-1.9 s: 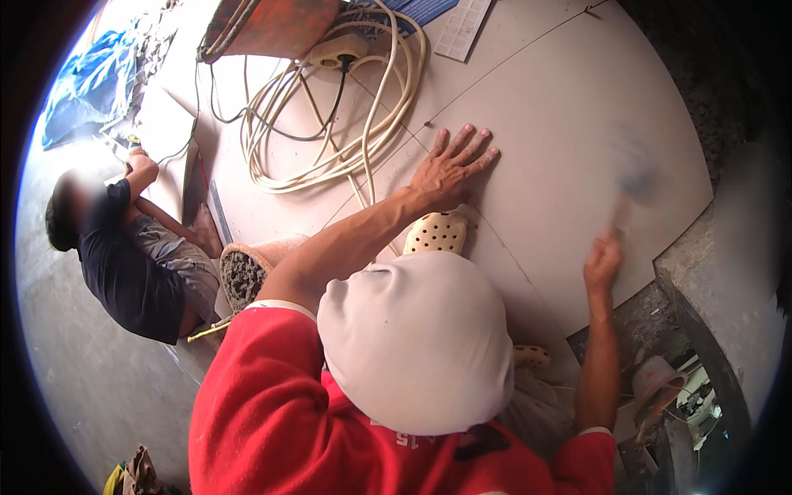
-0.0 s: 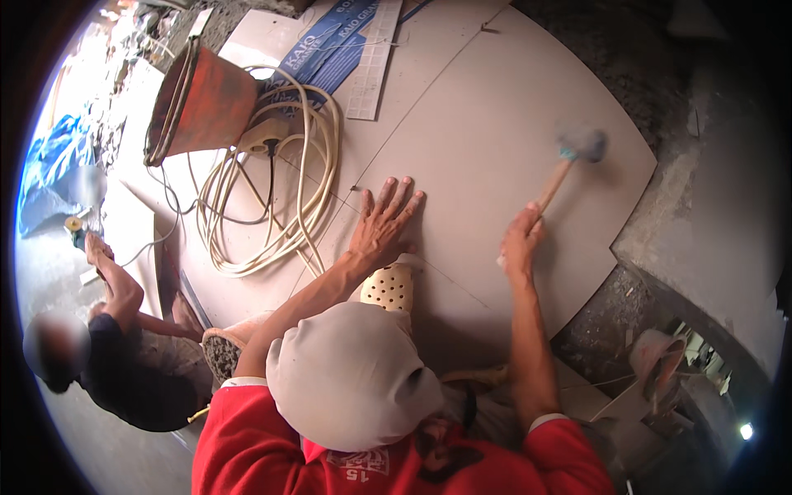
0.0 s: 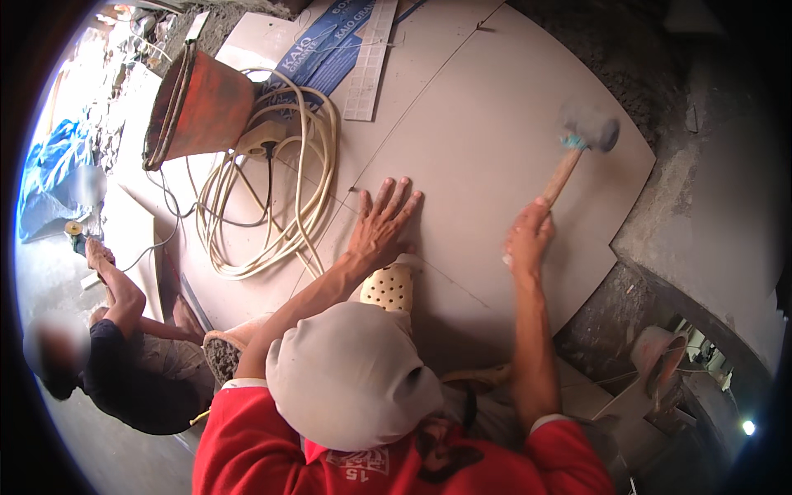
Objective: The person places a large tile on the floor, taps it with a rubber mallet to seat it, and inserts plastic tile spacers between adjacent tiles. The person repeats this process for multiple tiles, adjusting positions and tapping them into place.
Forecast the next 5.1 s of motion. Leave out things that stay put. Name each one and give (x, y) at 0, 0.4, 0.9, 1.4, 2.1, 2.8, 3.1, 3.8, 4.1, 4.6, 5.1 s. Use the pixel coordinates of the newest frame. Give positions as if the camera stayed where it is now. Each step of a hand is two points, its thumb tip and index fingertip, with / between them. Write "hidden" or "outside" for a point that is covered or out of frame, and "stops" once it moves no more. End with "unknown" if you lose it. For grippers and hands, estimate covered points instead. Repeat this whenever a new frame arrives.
rubber mallet with wooden handle: (568, 161) (568, 160) (594, 196) (557, 202) (601, 210) (592, 301) (632, 345) (642, 194) (619, 198) (620, 214) (607, 304)
left hand: (409, 245)/(417, 192) (406, 251)/(413, 193) (402, 246)/(408, 189) (441, 261)/(479, 211) (443, 274)/(490, 227) (447, 277)/(497, 233) stops
right hand: (560, 200)/(540, 208) (539, 190)/(516, 203) (529, 210)/(508, 214) (514, 242)/(502, 243) (545, 256)/(532, 257) (563, 295)/(544, 289) (572, 309)/(554, 295) (602, 212)/(583, 213) (600, 204)/(584, 212) (559, 249)/(547, 245) (544, 276)/(529, 272)

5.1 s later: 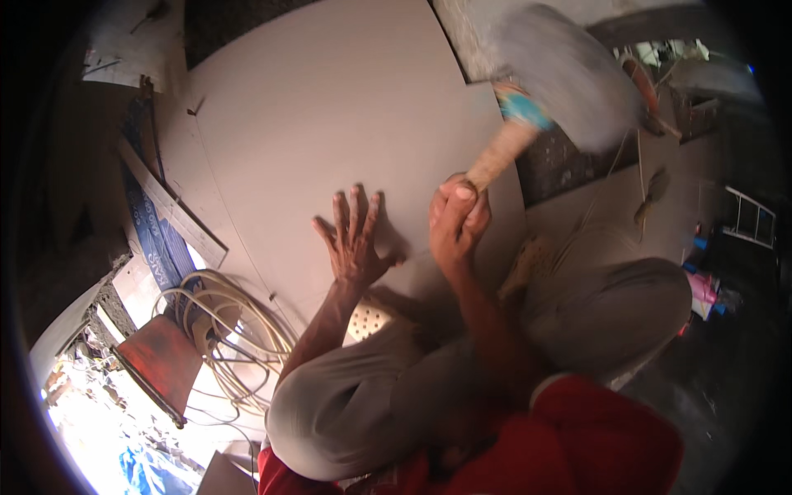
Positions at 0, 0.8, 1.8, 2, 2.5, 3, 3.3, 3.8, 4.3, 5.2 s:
rubber mallet with wooden handle: (517, 129) (465, 153) (365, 143) (370, 145) (424, 148) (475, 61) (383, 87) (475, 29) (439, 114) (477, 9)
left hand: (401, 263)/(377, 193) (392, 260)/(371, 192) (365, 265)/(332, 207) (357, 271)/(322, 208) (376, 264)/(307, 233) unknown
right hand: (436, 184)/(427, 192) (432, 198)/(432, 202) (396, 208)/(405, 208) (384, 213)/(395, 214) (429, 196)/(435, 192) (442, 122)/(427, 118) (410, 141)/(406, 155) (437, 96)/(428, 111) (404, 148)/(395, 170) (453, 88)/(434, 105)

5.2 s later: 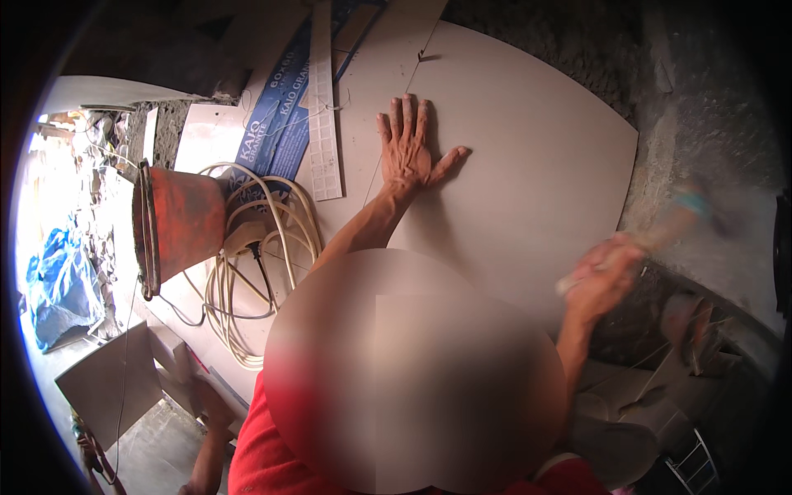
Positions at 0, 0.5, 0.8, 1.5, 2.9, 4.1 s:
rubber mallet with wooden handle: (677, 219) (694, 250) (631, 202) (609, 250) (600, 335) (610, 347)
left hand: (464, 153)/(421, 102) (462, 153)/(419, 103) (464, 155)/(418, 103) (432, 167)/(417, 113) (555, 322)/(565, 311) (554, 342)/(564, 334)
right hand: (621, 253)/(597, 247) (625, 257)/(599, 248) (587, 248)/(561, 256) (617, 305)/(623, 310) (586, 374)/(586, 368) (588, 369)/(575, 369)

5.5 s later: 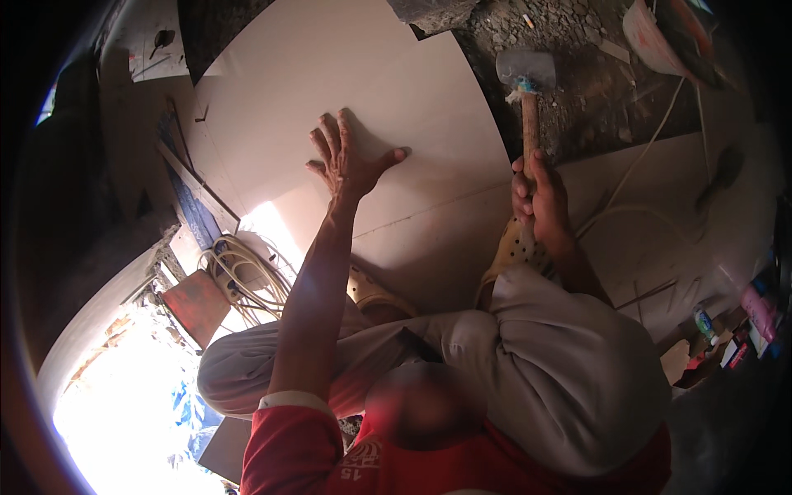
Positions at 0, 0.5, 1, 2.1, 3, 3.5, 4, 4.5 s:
rubber mallet with wooden handle: (530, 106) (537, 109) (532, 100) outside (292, 25) (311, 24) outside (353, 55)
left hand: (406, 156)/(340, 113) (404, 154)/(341, 110) (401, 148)/(338, 108) (406, 134)/(332, 101) (406, 132)/(331, 101) (412, 132)/(335, 100) (411, 125)/(333, 96) (346, 179)/(305, 208)
right hand: (537, 150)/(515, 165) (537, 149)/(518, 167) (536, 154)/(523, 171) (377, 48)/(392, 39) (315, 50)/(329, 42) (356, 57)/(372, 54) (359, 43)/(369, 41) (396, 82)/(417, 81)

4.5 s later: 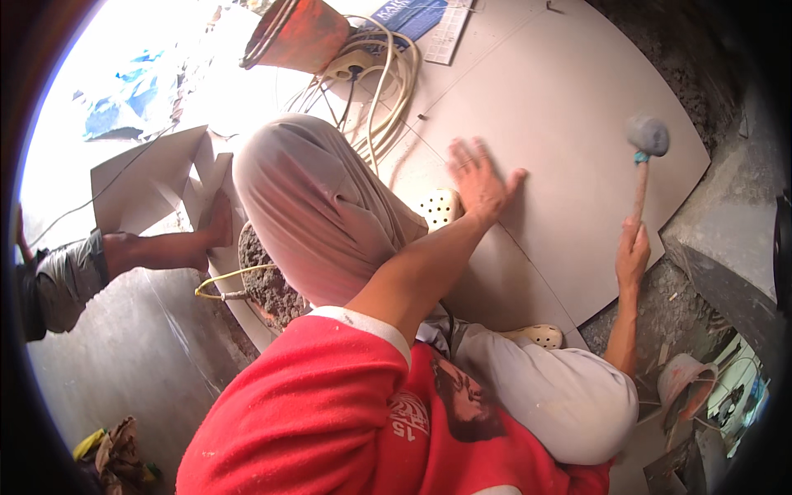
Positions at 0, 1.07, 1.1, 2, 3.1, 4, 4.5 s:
rubber mallet with wooden handle: (642, 173) (623, 151) (631, 135) (627, 156) (611, 209) (586, 183) (611, 170)
left hand: (530, 177)/(484, 136) (498, 216)/(450, 151) (498, 216)/(449, 151) (489, 185)/(440, 142) (463, 158)/(429, 134) (492, 215)/(450, 154) (495, 214)/(452, 153)
right hand: (630, 218)/(626, 226) (605, 201)/(612, 204) (613, 201)/(617, 202) (612, 211)/(611, 221) (600, 255)/(597, 264) (606, 212)/(612, 215) (625, 205)/(631, 209)

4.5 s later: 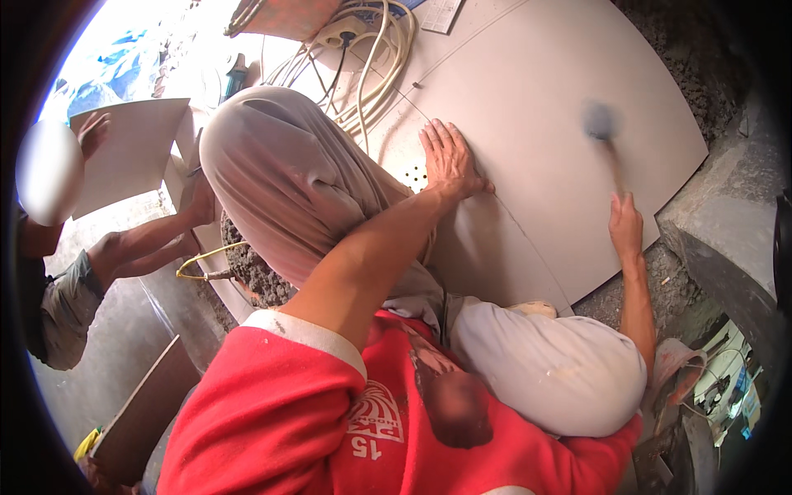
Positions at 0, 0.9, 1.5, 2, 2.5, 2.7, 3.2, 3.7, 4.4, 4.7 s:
rubber mallet with wooden handle: (610, 151) (703, 184) (619, 160) (615, 162) (646, 188) (624, 133) (587, 125) (624, 87) (621, 113) (628, 218)
left hand: (489, 188)/(447, 125) (524, 217)/(541, 138) (536, 208)/(541, 130) (519, 227)/(546, 168) (515, 226)/(546, 165) (515, 230)/(548, 167) (517, 234)/(554, 167) (519, 229)/(560, 165) (521, 229)/(557, 161) (520, 234)/(559, 168)
right hand: (622, 187)/(628, 192) (651, 213)/(634, 207) (621, 193)/(621, 206) (616, 227)/(625, 229) (629, 198)/(638, 203) (621, 187)/(629, 196) (608, 156)/(616, 162) (625, 149)/(627, 156) (617, 174)/(623, 181) (612, 255)/(620, 260)

